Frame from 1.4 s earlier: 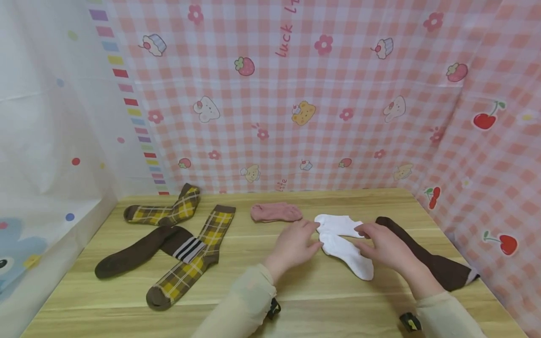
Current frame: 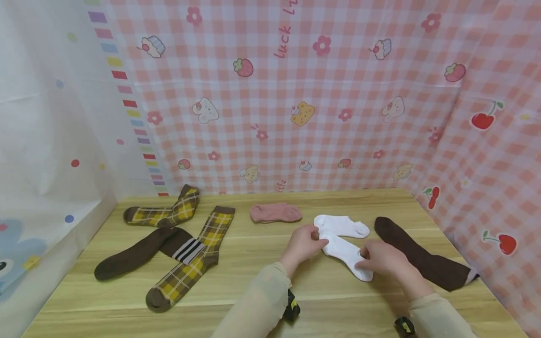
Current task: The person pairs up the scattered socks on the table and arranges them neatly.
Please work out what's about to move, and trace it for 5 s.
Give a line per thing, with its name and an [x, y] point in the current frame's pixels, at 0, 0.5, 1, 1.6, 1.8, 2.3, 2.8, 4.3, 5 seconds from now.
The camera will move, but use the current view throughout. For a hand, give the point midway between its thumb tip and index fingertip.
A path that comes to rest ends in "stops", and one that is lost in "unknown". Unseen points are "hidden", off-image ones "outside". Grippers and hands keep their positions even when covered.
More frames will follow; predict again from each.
white ankle sock: [347, 254] [346, 259] [346, 260] [342, 256] [340, 253] [335, 242] [327, 235] [294, 225] [283, 230]
left hand: [320, 233] [320, 238] [319, 240] [317, 234] [314, 231] [307, 224] [299, 219] [268, 217] [257, 222]
right hand: [355, 260] [353, 261] [352, 261] [352, 256] [351, 251] [346, 240] [340, 231] [309, 217] [298, 221]

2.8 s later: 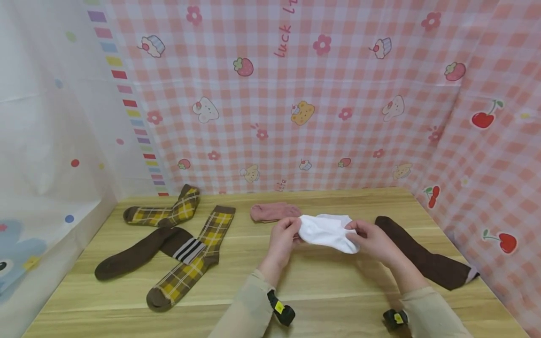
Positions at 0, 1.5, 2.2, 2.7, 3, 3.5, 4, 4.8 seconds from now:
white ankle sock: [328, 235] [294, 225] [283, 230] [278, 235] stops
left hand: [300, 219] [269, 217] [257, 222] [253, 228] [253, 230] [254, 226] [252, 222] [268, 222]
right hand: [340, 231] [309, 217] [298, 220] [292, 224] [292, 224] [295, 224] [300, 223] [318, 220]

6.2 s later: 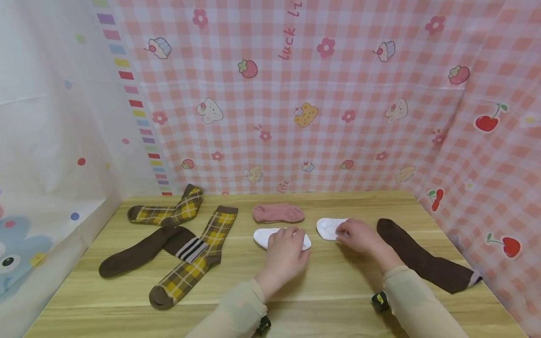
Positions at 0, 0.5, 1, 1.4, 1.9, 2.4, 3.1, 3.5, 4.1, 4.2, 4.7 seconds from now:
white ankle sock: [336, 228] [338, 239] [338, 248] [345, 249] [347, 248] [347, 248] [348, 248] [349, 254] [351, 259] [350, 257] [342, 244]
left hand: [304, 239] [314, 243] [319, 242] [323, 237] [325, 235] [323, 234] [322, 238] [322, 244] [325, 252] [324, 250] [314, 234]
right hand: [333, 234] [335, 242] [336, 250] [341, 239] [348, 231] [354, 231] [362, 238] unknown

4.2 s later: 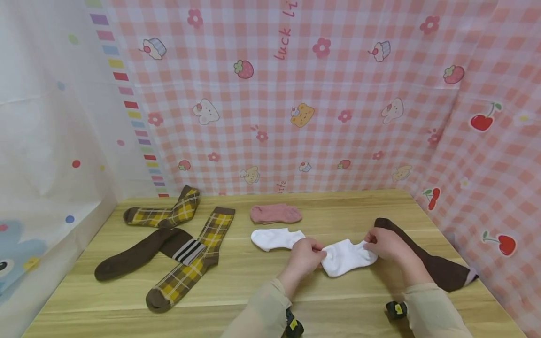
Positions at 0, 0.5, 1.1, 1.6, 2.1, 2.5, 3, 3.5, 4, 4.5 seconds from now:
white ankle sock: [347, 257] [340, 244] [330, 236] [315, 232] [301, 232] [291, 234] [284, 235] stops
left hand: [322, 250] [312, 234] [302, 223] [290, 217] [277, 216] [268, 219] [261, 221] stops
right hand: [360, 242] [355, 233] [348, 227] [336, 224] [322, 226] [313, 228] [306, 230] stops

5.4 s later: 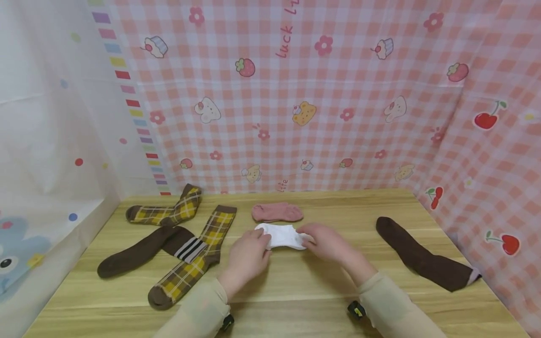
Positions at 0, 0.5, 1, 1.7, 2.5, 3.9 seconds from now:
pink ankle sock pair: [277, 212] [277, 212] [277, 212] [277, 212] [275, 200] [275, 199]
white ankle sock: [282, 236] [281, 235] [279, 238] [278, 233] [275, 216] [275, 217]
left hand: [268, 242] [276, 249] [275, 258] [276, 249] [274, 229] [275, 228]
right hand: [298, 234] [290, 244] [288, 252] [286, 247] [283, 228] [285, 224]

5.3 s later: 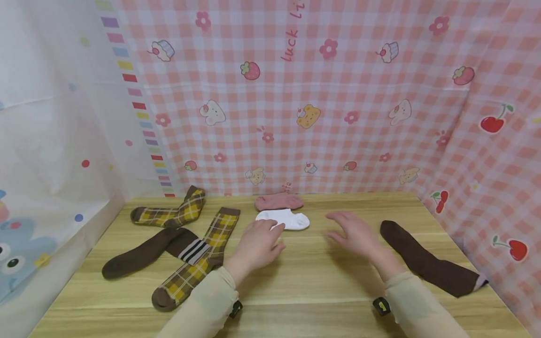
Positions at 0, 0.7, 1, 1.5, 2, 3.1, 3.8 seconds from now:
long dark brown sock: [428, 266] [428, 266] [428, 266] [424, 267] [420, 268] [367, 261] [354, 264]
left hand: [283, 232] [295, 238] [300, 242] [309, 246] [314, 249] [309, 240] [310, 238]
right hand: [323, 222] [359, 222] [370, 225] [381, 233] [379, 241] [338, 229] [333, 234]

